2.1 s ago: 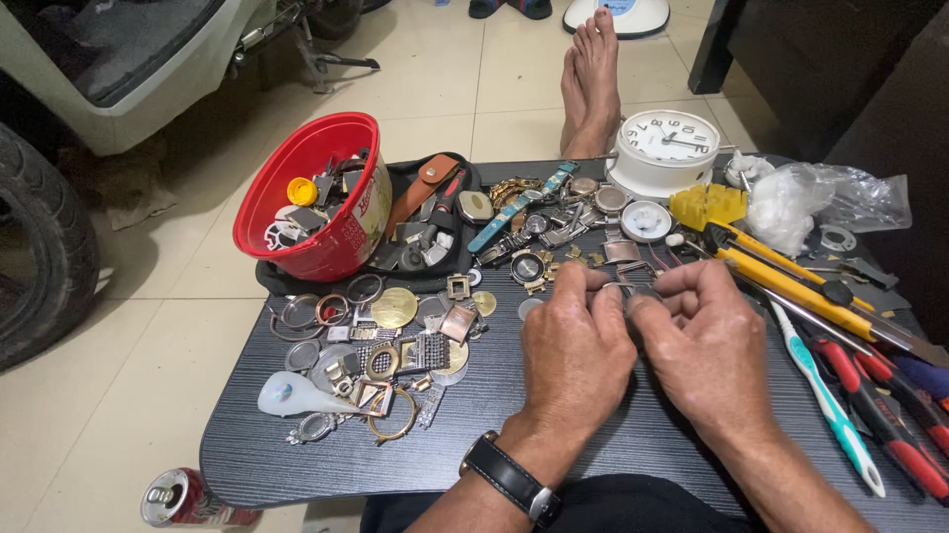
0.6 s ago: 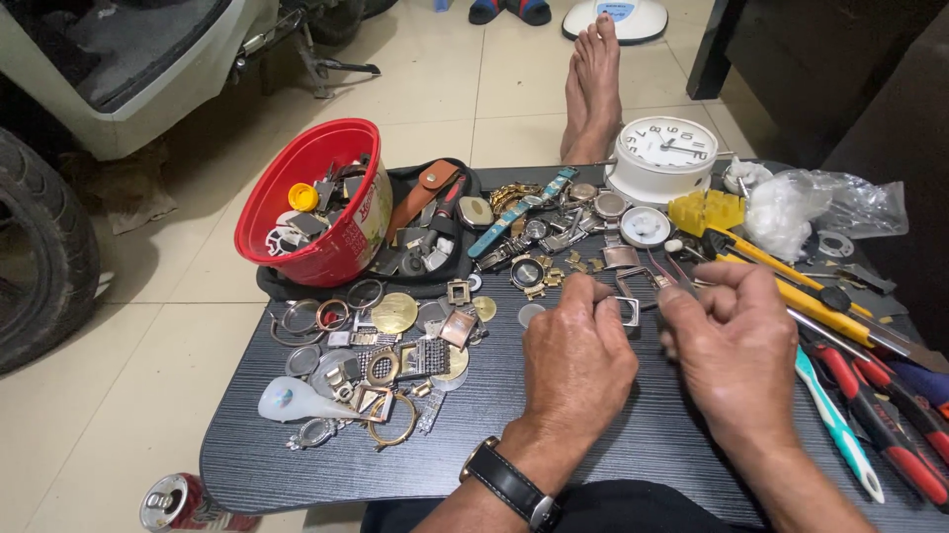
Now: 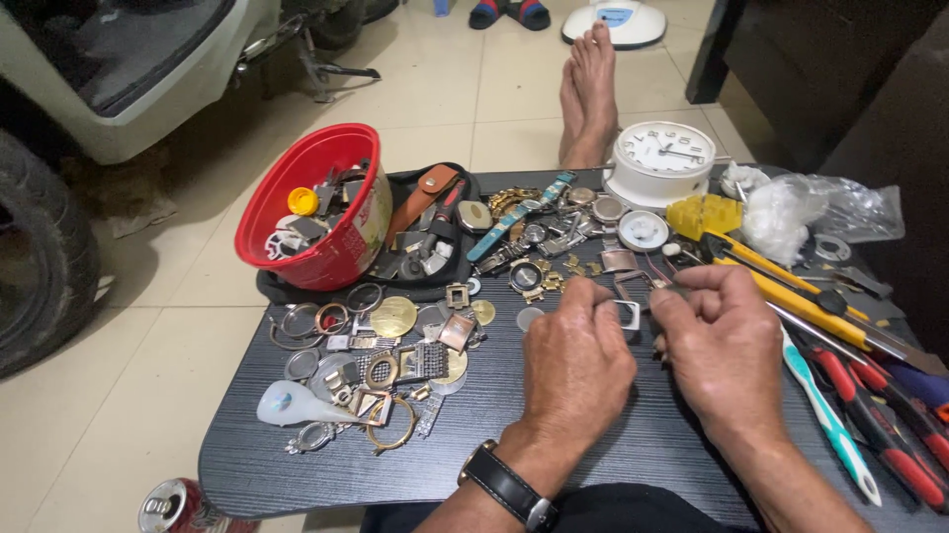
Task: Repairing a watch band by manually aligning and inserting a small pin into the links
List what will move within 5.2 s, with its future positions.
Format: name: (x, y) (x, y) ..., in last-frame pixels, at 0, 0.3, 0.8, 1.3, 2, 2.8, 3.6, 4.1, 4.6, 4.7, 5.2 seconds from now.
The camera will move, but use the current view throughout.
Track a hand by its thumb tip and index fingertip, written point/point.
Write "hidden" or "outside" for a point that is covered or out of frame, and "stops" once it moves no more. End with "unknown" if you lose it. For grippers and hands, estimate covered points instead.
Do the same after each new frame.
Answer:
left hand: (606, 307)/(611, 305) (604, 306)/(610, 306) (605, 303)/(618, 304) (600, 303)/(609, 302) (623, 309)/(634, 298) (619, 303)/(628, 304) (620, 301)/(635, 290) (626, 310)/(637, 310) (606, 304)/(611, 297) (620, 309)/(621, 300) (616, 308)/(619, 314)
right hand: (661, 301)/(674, 285) (661, 295)/(660, 282) (658, 302)/(660, 280) (670, 300)/(673, 285) (654, 294)/(657, 284) (655, 303)/(642, 286) (640, 299)/(638, 292) (651, 298)/(656, 289) (634, 317)/(646, 285) (650, 296)/(659, 289) (650, 308)/(662, 281)

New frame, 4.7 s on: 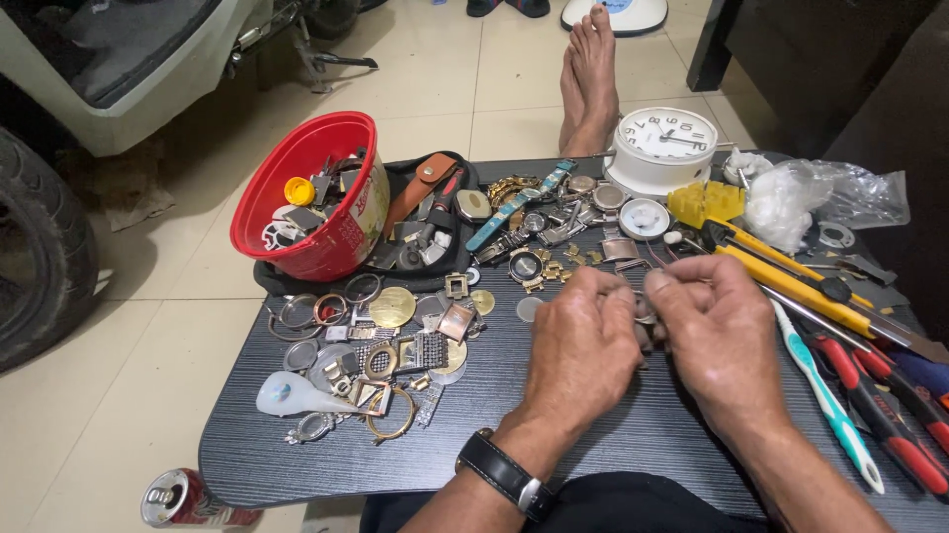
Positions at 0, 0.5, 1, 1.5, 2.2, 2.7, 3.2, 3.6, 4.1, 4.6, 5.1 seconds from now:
silver square watch case: (641, 308) (635, 303) (639, 306) (648, 320) (634, 301) (626, 295) (628, 299) (645, 311) (643, 313) (656, 324) (622, 296)
left hand: (623, 300)/(625, 291) (619, 298)/(623, 305) (617, 299)/(626, 294) (626, 308)/(639, 309) (620, 298)/(622, 296) (612, 293)/(610, 285) (616, 297)/(620, 288) (627, 304)/(636, 307) (627, 309)/(612, 269) (642, 325)/(629, 261) (606, 294)/(609, 286)
right hand: (654, 287)/(663, 280) (654, 299)/(666, 272) (657, 300)/(662, 280) (662, 279)/(669, 278) (647, 298)/(657, 277) (642, 300)/(643, 291) (642, 304)/(647, 284) (648, 290)/(645, 278) (636, 284)/(638, 284) (649, 293)/(641, 276) (637, 312)/(631, 290)

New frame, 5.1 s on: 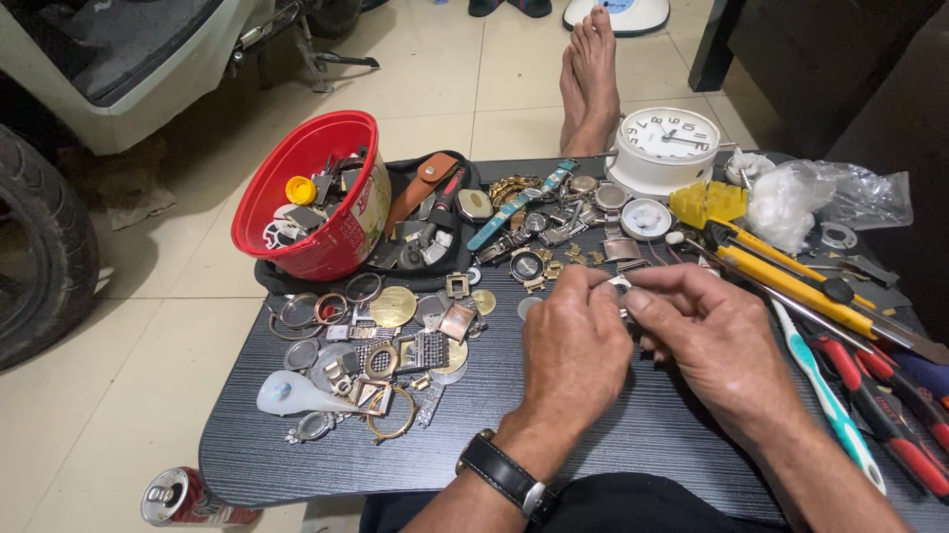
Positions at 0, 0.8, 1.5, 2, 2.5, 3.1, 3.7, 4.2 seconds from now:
silver square watch case: (621, 293) (633, 298) (642, 299) (631, 294) (643, 305) (629, 299) (624, 292) (624, 293)
left hand: (606, 291)/(608, 284) (616, 299)/(623, 292) (622, 299)/(623, 300) (621, 301)/(617, 279) (625, 306)/(633, 313) (612, 296)/(612, 290) (612, 297)/(614, 297) (617, 296)/(618, 297)
right hand: (636, 310)/(630, 287) (650, 293)/(657, 271) (668, 280)/(672, 267) (647, 288)/(649, 279) (661, 274)/(663, 270) (642, 290)/(651, 275) (639, 287)/(646, 280) (642, 284)/(651, 285)

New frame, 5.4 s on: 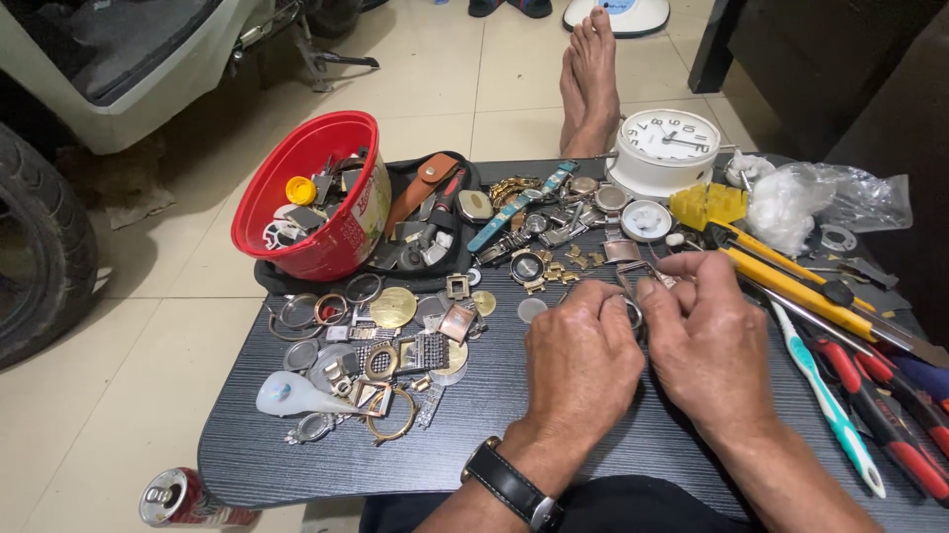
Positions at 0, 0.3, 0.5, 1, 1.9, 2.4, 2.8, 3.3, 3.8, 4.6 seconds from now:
left hand: (614, 304)/(622, 310) (615, 303)/(618, 319) (608, 297)/(613, 315) (605, 292)/(617, 302) (622, 308)/(625, 318) (624, 309)/(628, 317) (612, 294)/(624, 290) (616, 303)/(623, 297) (616, 305)/(611, 285) (623, 320)/(618, 277)
right hand: (651, 289)/(667, 273) (650, 291)/(666, 274) (651, 303)/(664, 286) (676, 285)/(676, 286) (659, 297)/(672, 282) (659, 295)/(675, 283) (689, 287)/(695, 278) (660, 315)/(660, 298) (659, 320)/(653, 308) (650, 312)/(648, 302)

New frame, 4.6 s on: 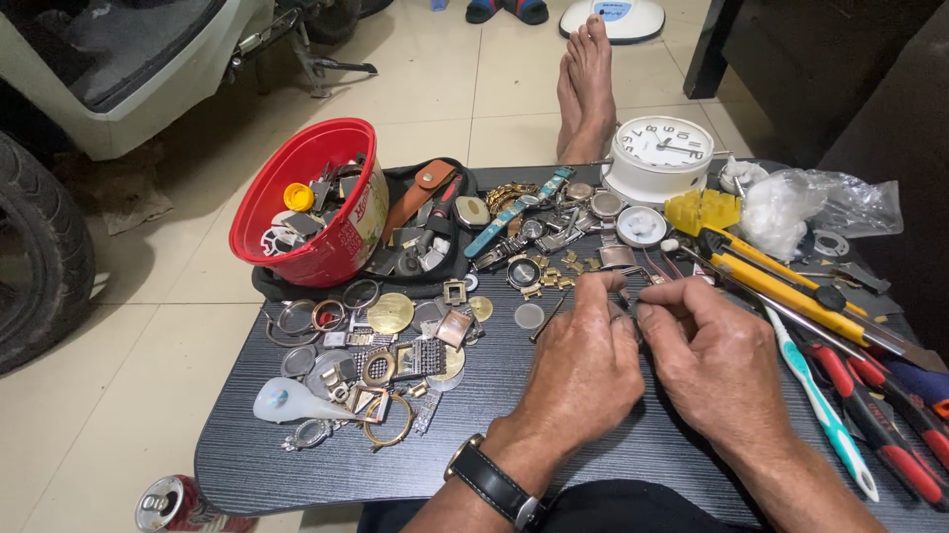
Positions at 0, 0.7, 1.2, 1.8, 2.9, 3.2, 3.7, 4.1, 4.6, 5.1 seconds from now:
silver square watch case: (633, 323) (638, 336) (634, 326) (633, 328) (627, 330) (622, 322) (610, 315) (612, 316) (617, 315) (620, 319)
left hand: (620, 325)/(616, 283) (622, 320)/(615, 284) (617, 315)/(610, 282) (613, 313)/(606, 282) (606, 311)/(597, 281) (601, 308)/(589, 275) (590, 300)/(582, 273) (590, 299)/(584, 275) (608, 307)/(600, 283) (605, 290)/(594, 271)
right hand: (648, 317)/(645, 307) (653, 319)/(647, 311) (652, 317)/(650, 307) (654, 319)/(647, 310) (651, 327)/(638, 321) (653, 334)/(640, 333) (631, 315)/(620, 309) (636, 322)/(627, 320) (634, 315)/(627, 308) (637, 312)/(626, 306)

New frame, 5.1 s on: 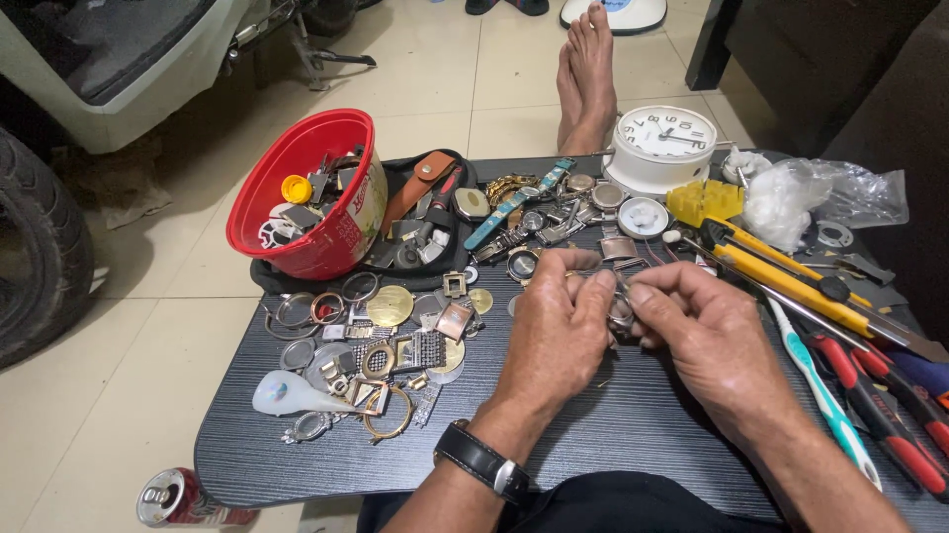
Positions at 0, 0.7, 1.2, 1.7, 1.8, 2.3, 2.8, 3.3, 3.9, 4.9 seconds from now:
silver square watch case: (620, 309) (616, 293) (624, 307) (632, 313) (628, 311) (629, 310) (607, 292) (621, 296) (622, 304) (631, 303)
left hand: (604, 280)/(593, 261) (603, 287)/(609, 285) (610, 293)/(614, 301) (616, 298)/(619, 311) (613, 297)/(616, 312) (609, 295)/(619, 312) (594, 283)/(606, 292) (610, 294)/(615, 319) (609, 295)/(622, 315) (616, 298)/(627, 322)
right hand: (637, 303)/(625, 297) (638, 302)/(635, 286) (643, 295)/(640, 291) (649, 301)/(645, 296) (644, 297)/(641, 290) (647, 301)/(641, 291) (661, 298)/(655, 290) (646, 298)/(642, 291) stops

